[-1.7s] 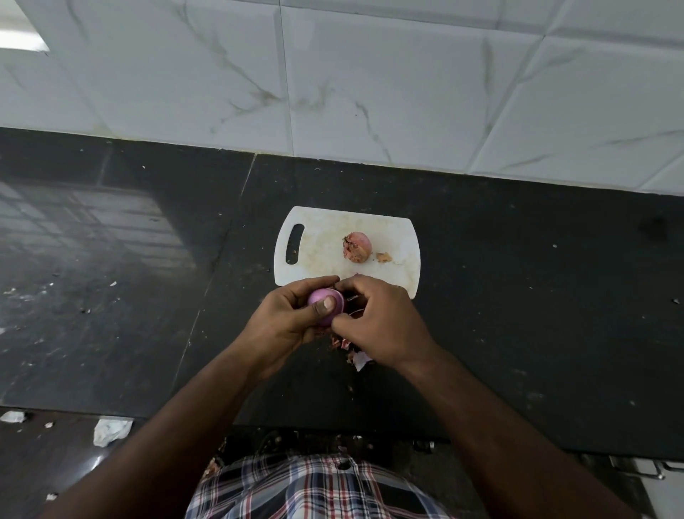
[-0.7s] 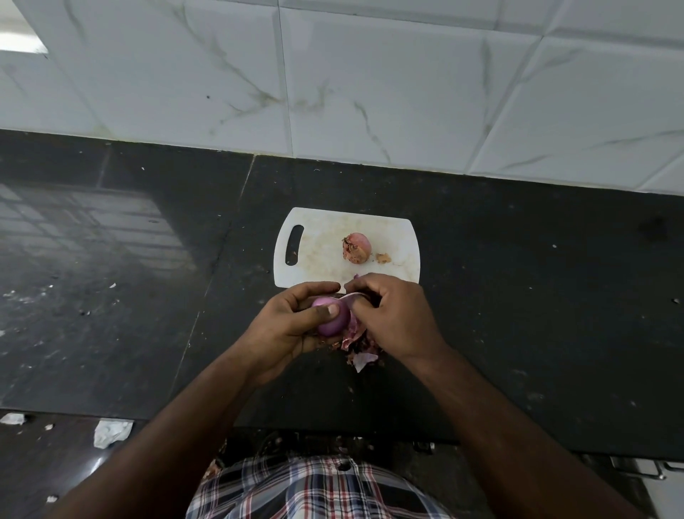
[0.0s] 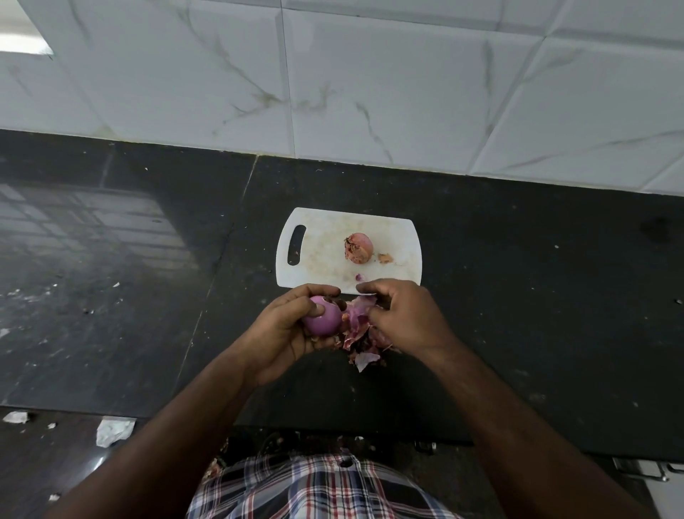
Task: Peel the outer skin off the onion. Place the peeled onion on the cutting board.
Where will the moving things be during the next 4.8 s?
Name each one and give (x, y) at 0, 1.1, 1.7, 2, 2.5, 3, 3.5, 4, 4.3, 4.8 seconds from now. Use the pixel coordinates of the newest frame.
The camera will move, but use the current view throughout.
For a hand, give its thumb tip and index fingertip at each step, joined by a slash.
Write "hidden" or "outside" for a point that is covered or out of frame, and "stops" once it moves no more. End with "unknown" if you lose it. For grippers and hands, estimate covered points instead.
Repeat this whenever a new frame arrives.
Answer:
purple onion: (323, 317) (314, 319) (318, 324) (319, 328) (323, 331) (328, 335) (314, 322) (338, 308) (340, 308) (357, 270)
left hand: (322, 313)/(339, 294) (314, 284)/(334, 295) (321, 306)/(338, 302) (324, 304)/(334, 306) (327, 313)/(338, 309) (332, 317)/(338, 314) (319, 297)/(323, 302) (319, 271)/(329, 289) (333, 296)/(328, 283) (311, 275)/(314, 304)
right hand: (369, 302)/(358, 281) (337, 312)/(326, 300) (338, 305)/(330, 302) (336, 313)/(331, 313) (339, 308)/(338, 308) (333, 318)/(334, 304) (346, 319)/(340, 306) (324, 324)/(340, 299) (327, 327)/(338, 298) (344, 287)/(357, 253)

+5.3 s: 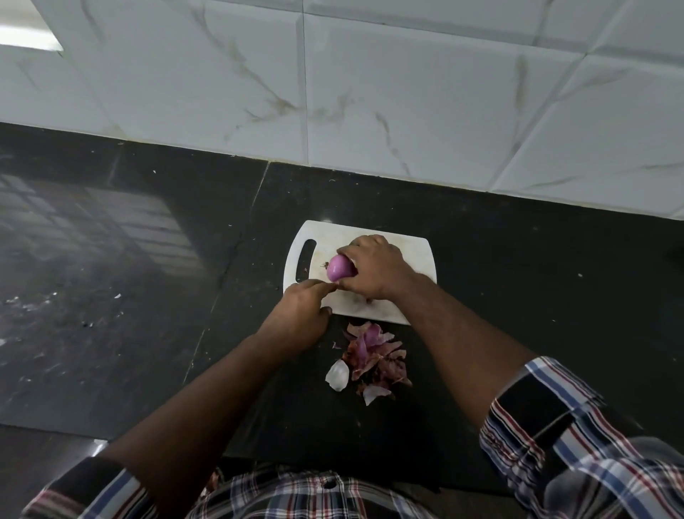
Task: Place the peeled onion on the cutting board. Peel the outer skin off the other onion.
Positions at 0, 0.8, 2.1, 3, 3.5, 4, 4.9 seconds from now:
purple onion: (341, 269) (314, 249) (346, 254) (342, 262) stops
small pinkish-brown onion: (373, 276) (373, 276) (388, 263) (378, 299) (360, 322) (350, 313) (370, 315)
left hand: (323, 311)/(334, 285) (329, 316)/(338, 291) (355, 268)/(354, 237) (374, 305)/(378, 273) (352, 316)/(362, 293) (338, 304)/(356, 297) (369, 321)/(376, 280)
right hand: (337, 282)/(339, 250) (396, 316)/(405, 294) (381, 279)/(391, 247) (378, 294)/(377, 276) (394, 304)/(392, 303) (369, 341)/(363, 325) (371, 296)/(372, 279)

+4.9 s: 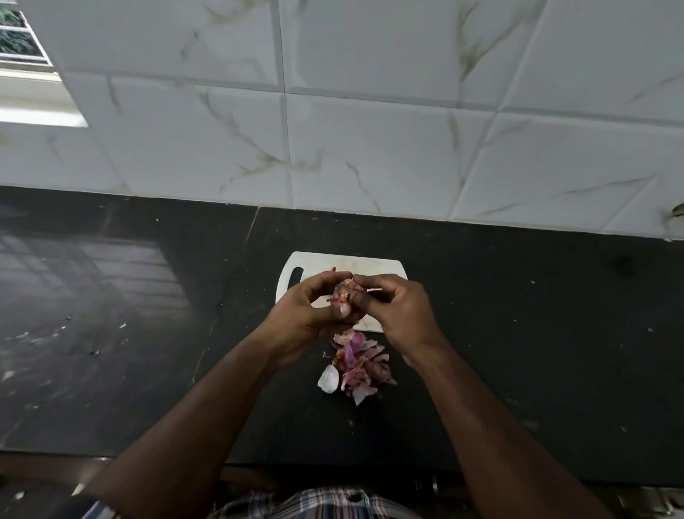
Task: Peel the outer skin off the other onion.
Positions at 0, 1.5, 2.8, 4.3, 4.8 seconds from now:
small pinkish-brown onion: (348, 299) (345, 291) (343, 307) (335, 306) (333, 302)
left hand: (350, 311)/(353, 280) (346, 299)/(348, 281) (345, 310)/(351, 297) (325, 318)/(335, 287) (327, 318)/(336, 285)
right hand: (351, 291)/(350, 278) (369, 276)/(370, 268) (345, 299)/(342, 289) (392, 300)/(392, 294) (393, 294)/(396, 289)

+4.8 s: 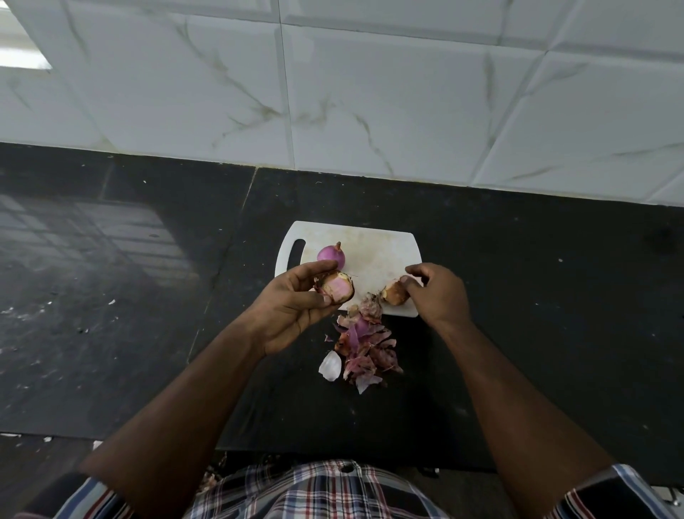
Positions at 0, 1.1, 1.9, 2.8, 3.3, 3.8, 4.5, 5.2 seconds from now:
left hand: (329, 305)/(340, 268) (338, 297)/(338, 276) (338, 293)/(338, 280) (334, 297)/(337, 278) (331, 308)/(340, 279) (328, 298)/(334, 272) stops
right hand: (404, 276)/(407, 269) (351, 299)/(352, 280) (353, 288)/(358, 273) (349, 286)/(351, 277) (356, 294)/(351, 280) (368, 299)/(358, 284) (349, 279)/(350, 277) (354, 288)/(353, 268)

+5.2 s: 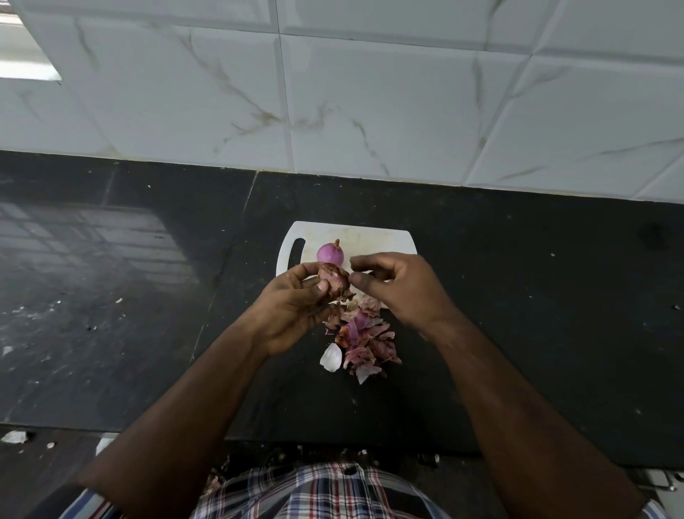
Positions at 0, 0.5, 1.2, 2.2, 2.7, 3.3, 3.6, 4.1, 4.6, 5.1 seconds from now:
small pinkish-brown onion: (332, 281) (339, 287) (337, 281) (340, 293) (341, 294) (340, 291) (338, 287) (343, 285) (343, 280) (332, 280)
left hand: (332, 288)/(336, 270) (338, 295)/(344, 277) (336, 292)/(345, 279) (334, 296)/(343, 287) (335, 290)/(347, 290) (327, 291)/(343, 286) (326, 288)/(338, 278) (338, 294)/(340, 280) (335, 288)/(339, 274) (319, 277)/(335, 269)
right hand: (352, 277)/(351, 260) (352, 279)/(346, 272) (371, 267)/(363, 254) (342, 291)/(338, 275) (345, 284)/(340, 273) (363, 281)/(355, 269) (365, 273)/(369, 260) (339, 285)/(345, 276) (342, 278)/(350, 268) (369, 291)/(361, 280)

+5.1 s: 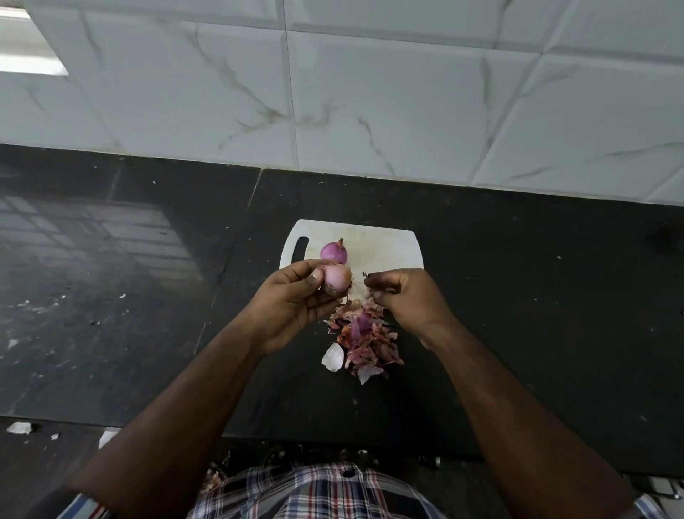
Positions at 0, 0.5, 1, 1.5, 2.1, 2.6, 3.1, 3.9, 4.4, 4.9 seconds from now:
small pinkish-brown onion: (336, 279) (340, 283) (339, 280) (336, 281) (347, 293) (346, 300) (347, 302) (349, 301) (349, 299) (348, 287)
left hand: (322, 276)/(338, 268) (330, 276)/(341, 275) (328, 272)/(341, 273) (325, 273)/(336, 272) (338, 285)/(340, 276) (335, 291)/(343, 282) (335, 292)/(347, 282) (341, 290)/(347, 281) (339, 290)/(351, 279) (349, 290)/(343, 270)
right hand: (373, 291)/(365, 280) (343, 282)/(346, 264) (347, 284)/(348, 260) (366, 259)/(360, 262) (355, 278)/(350, 280) (348, 292)/(347, 290) (358, 285)/(355, 290) (344, 299)/(347, 280) (362, 294)/(356, 281) (361, 280)/(358, 266)

